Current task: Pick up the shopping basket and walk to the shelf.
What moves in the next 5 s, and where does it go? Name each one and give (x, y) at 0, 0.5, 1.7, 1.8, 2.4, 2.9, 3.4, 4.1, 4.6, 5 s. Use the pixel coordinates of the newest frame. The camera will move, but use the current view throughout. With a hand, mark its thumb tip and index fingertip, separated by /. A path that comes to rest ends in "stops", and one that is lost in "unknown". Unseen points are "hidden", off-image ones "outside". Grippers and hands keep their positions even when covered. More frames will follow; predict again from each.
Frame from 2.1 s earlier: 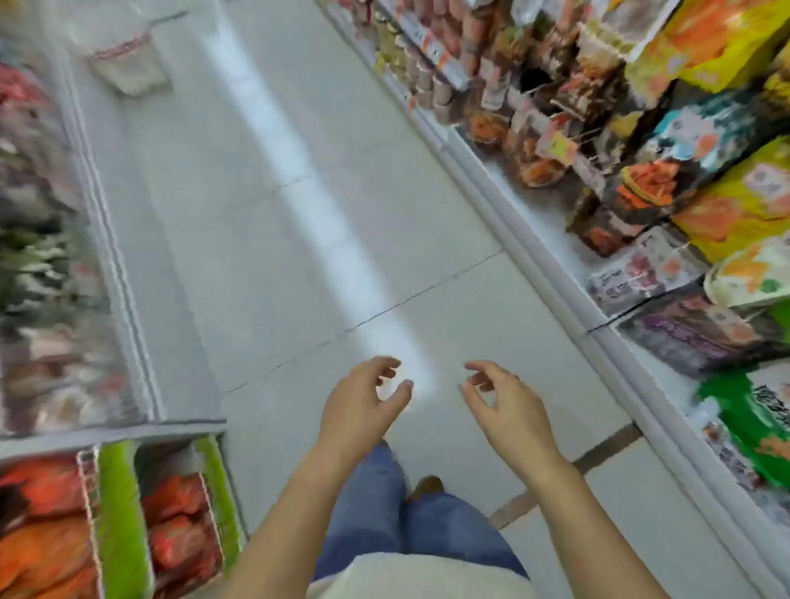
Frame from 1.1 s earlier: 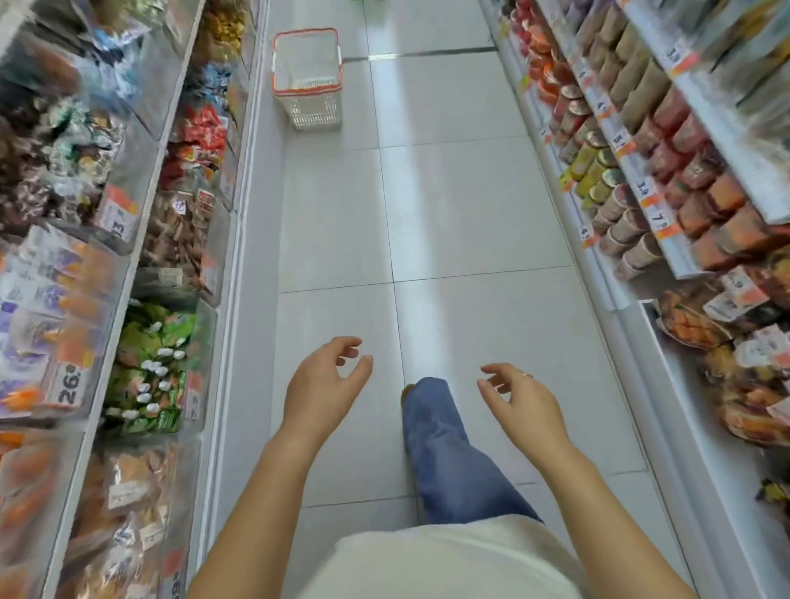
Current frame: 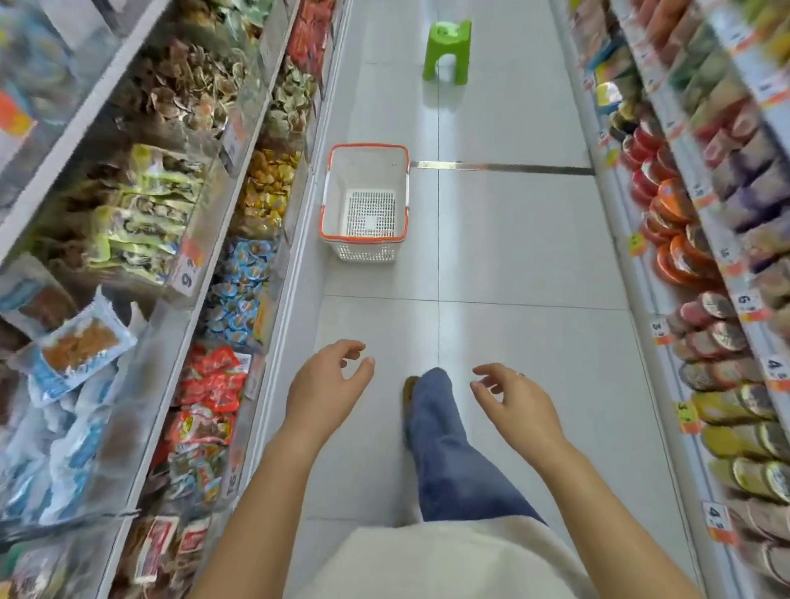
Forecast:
white shopping basket with orange handles: (367, 201) (367, 201) (370, 200) (372, 199) (383, 185) (393, 51) outside outside outside outside
white shopping basket with orange handles: (367, 209) (367, 209) (371, 210) (374, 209) (385, 199) (394, 77) outside outside outside (396, 12)
left hand: (369, 356)/(365, 344) (328, 174)/(325, 176) (341, 201)/(329, 193) (344, 200)/(332, 191) (351, 173)/(343, 171) (351, 21)/(338, 14) outside outside outside outside
right hand: (475, 379)/(473, 368) (388, 130)/(388, 133) (400, 199)/(409, 187) (404, 198)/(413, 187) (416, 179)/(424, 182) (439, 27)/(455, 33) outside outside outside outside

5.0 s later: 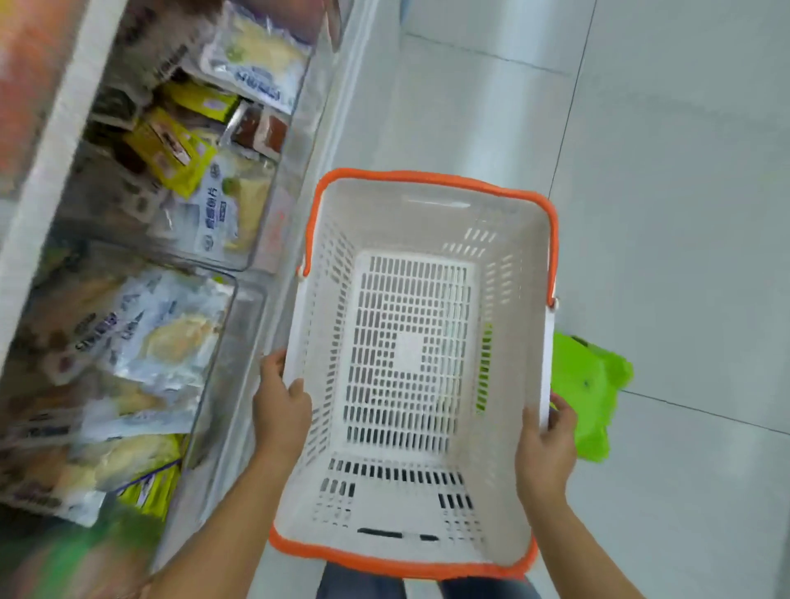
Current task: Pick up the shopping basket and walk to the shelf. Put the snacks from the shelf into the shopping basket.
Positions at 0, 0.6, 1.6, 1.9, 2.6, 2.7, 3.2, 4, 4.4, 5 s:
white shopping basket with orange handles: (413, 364) (378, 390) (480, 218) (481, 122) (448, 159) stops
white shopping basket with orange handles: (413, 371) (376, 399) stops
clear plastic snack bin: (111, 383) (111, 383) (111, 383) (111, 383) (111, 383) (111, 383) (111, 383) (111, 383) (111, 383) (130, 383)
left hand: (295, 381)/(287, 351) (285, 407)/(282, 377) (307, 215)/(313, 135) (352, 132)/(363, 79) (374, 187)/(375, 169) (379, 215)/(382, 200) (412, 350)/(419, 333) outside (226, 440)/(192, 443) (203, 411)/(197, 426)
right hand: (531, 405)/(548, 394) (471, 432)/(483, 426) (660, 287)/(673, 264) (605, 179)/(615, 160) (514, 209)/(525, 187) (509, 219)/(516, 198) (505, 284)/(491, 256) outside/(330, 592) (270, 288)/(231, 263) (228, 343)/(220, 321)

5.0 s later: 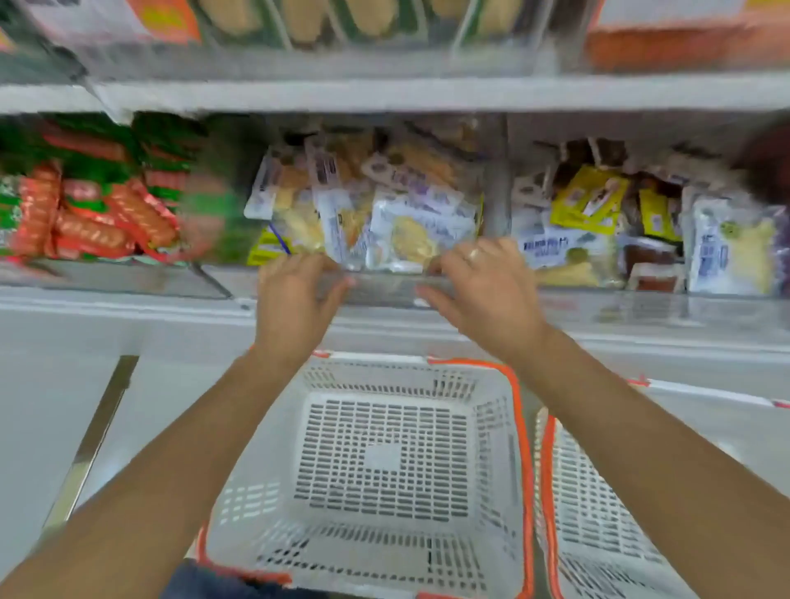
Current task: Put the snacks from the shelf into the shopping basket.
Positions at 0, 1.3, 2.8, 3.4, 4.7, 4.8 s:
clear plastic snack bin: (364, 216) (350, 238) stops
bunch of white and blue fish snack packets: (377, 210) (377, 210) (360, 210) (357, 214) (376, 407) (363, 424)
left hand: (350, 277)/(334, 275) (351, 319)/(335, 317) (362, 255)/(342, 242) (343, 241)/(329, 224) (299, 430)/(301, 396) (284, 396)/(292, 377)
right hand: (422, 285)/(444, 272) (414, 316)/(439, 312) (358, 296)/(400, 199) (358, 288)/(381, 207) (389, 437)/(380, 378) (385, 402)/(376, 366)

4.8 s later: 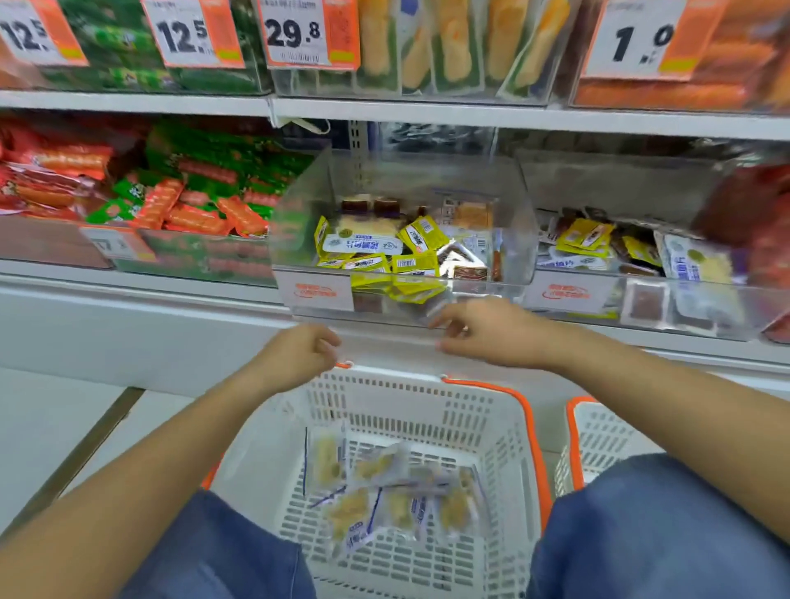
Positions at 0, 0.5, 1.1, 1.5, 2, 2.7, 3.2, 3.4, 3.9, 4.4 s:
bunch of small yellow and brown snack packets: (393, 263) (397, 262) (393, 260) (391, 257) (392, 231) (413, 417) (388, 445) stops
bunch of brown, silver and yellow snack packets: hidden hidden hidden hidden hidden (432, 264) (432, 264) (432, 264) (418, 267) (407, 270)
left hand: (331, 360)/(339, 347) (383, 262)/(354, 232) (399, 293)/(381, 269) (391, 287)/(379, 262) (375, 248)/(390, 225) (416, 434)/(419, 412) (394, 331)/(398, 323) (378, 245)/(387, 243) (388, 283)/(374, 262) (408, 287)/(378, 263)
right hand: (433, 342)/(424, 322) (425, 272)/(440, 240) (398, 289)/(386, 246) (401, 276)/(389, 252) (406, 240)/(398, 225) (446, 398)/(452, 395) (440, 306)/(430, 299) (444, 256)/(436, 258) (434, 299)/(449, 235) (405, 286)/(417, 244)

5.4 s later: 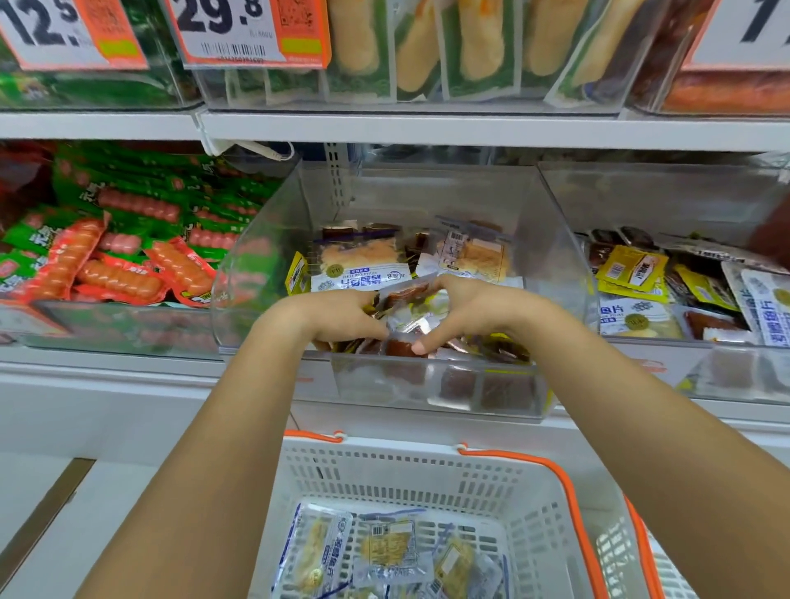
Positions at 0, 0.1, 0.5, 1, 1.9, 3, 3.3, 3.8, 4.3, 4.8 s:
bunch of brown, silver and yellow snack packets: (410, 319) (411, 317) (399, 270) (390, 394) (385, 529) (385, 529) (385, 529) (385, 529) (385, 529) hidden
bunch of white and brown snack packets: (463, 257) (463, 257) (463, 257) (463, 257) (409, 271) (429, 276) (436, 291) (448, 282) (354, 397) (391, 590)
left hand: (391, 336)/(387, 323) (394, 334)/(391, 314) (376, 278)/(396, 272) (340, 552)/(382, 426) (383, 343)/(385, 250) (402, 278)/(409, 246) (393, 313)/(408, 288) (364, 299)/(383, 274) (356, 498)/(372, 367) (356, 269)/(354, 251)
right hand: (413, 349)/(420, 300) (422, 343)/(420, 294) (437, 292)/(420, 203) (443, 495)/(402, 408) (427, 328)/(446, 237) (468, 288)/(463, 270) (455, 309)/(460, 280) (495, 293)/(490, 282) (444, 430)/(422, 373) (435, 261)/(437, 246)

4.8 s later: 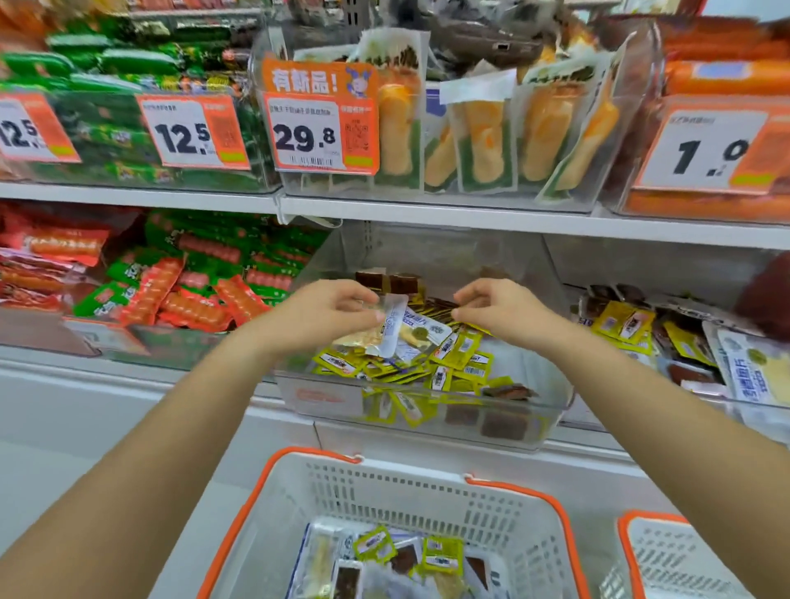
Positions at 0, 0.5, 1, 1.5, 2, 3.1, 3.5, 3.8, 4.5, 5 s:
bunch of white fish and brown snack packets: (401, 331) (410, 324) (404, 308) (398, 315) (383, 492) hidden hidden hidden hidden hidden
bunch of small brown and yellow snack packets: hidden hidden hidden hidden (388, 315) (395, 295) (397, 300) (401, 305) (417, 338) (398, 582)
left hand: (386, 317)/(385, 302) (433, 343)/(392, 300) (393, 305)/(397, 284) (363, 308)/(368, 276) (367, 471)/(362, 424) (392, 319)/(376, 274) (383, 326)/(389, 285) (383, 327)/(394, 295) (380, 327)/(394, 325) (383, 451)/(396, 395)
right hand: (448, 311)/(451, 298) (442, 360)/(427, 288) (433, 325)/(423, 306) (436, 340)/(429, 311) (453, 496)/(431, 422) (468, 311)/(480, 295) (414, 327)/(414, 282) (422, 323)/(415, 289) (430, 330)/(421, 284) (454, 434)/(436, 401)

